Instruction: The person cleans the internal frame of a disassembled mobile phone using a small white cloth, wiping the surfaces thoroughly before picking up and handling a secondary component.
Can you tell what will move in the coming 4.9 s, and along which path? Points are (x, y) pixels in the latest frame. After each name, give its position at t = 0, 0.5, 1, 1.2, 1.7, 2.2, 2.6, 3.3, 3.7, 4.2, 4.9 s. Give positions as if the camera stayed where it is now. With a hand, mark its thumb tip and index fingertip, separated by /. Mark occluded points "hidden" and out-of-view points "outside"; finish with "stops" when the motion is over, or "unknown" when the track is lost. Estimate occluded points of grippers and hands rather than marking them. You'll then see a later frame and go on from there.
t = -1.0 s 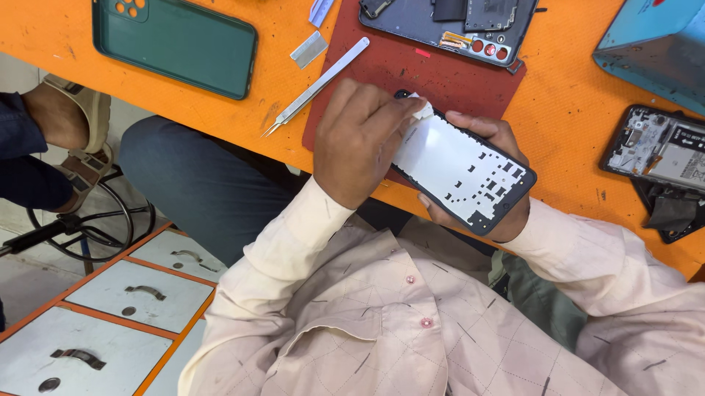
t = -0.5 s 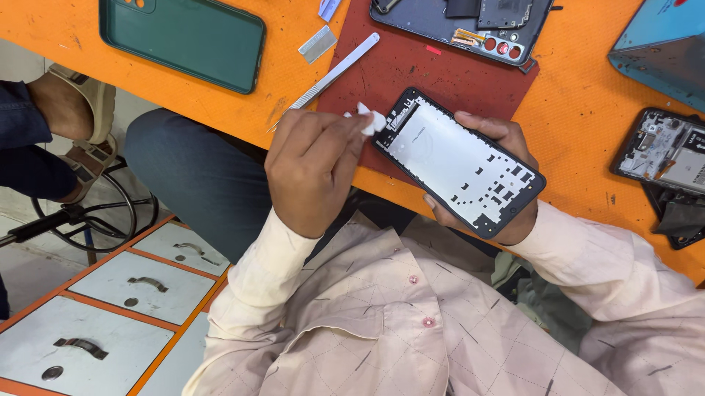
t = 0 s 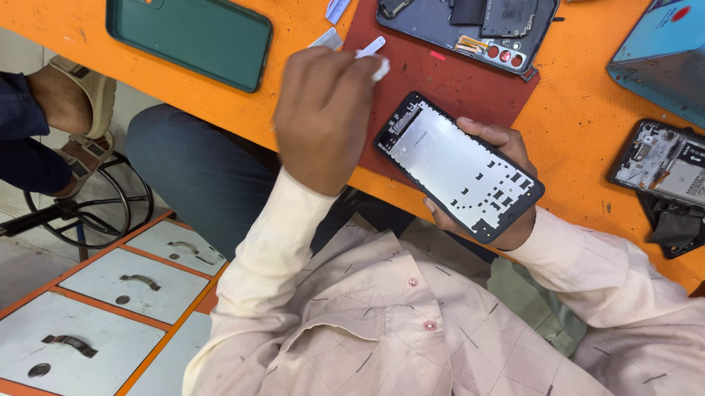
small white cloth: (379, 68) (383, 148) (404, 158) (387, 145) (399, 154) (413, 164) (411, 184) (404, 159) (393, 136) (395, 126) (416, 158)
left hand: (371, 81)/(376, 63) (372, 153)/(384, 135) (383, 164)/(393, 146) (377, 162)/(389, 142) (378, 163)/(392, 143) (379, 172)/(396, 153) (390, 186)/(408, 171) (383, 173)/(400, 154) (388, 172)/(403, 154) (393, 158)/(410, 139) (399, 161)/(414, 150)

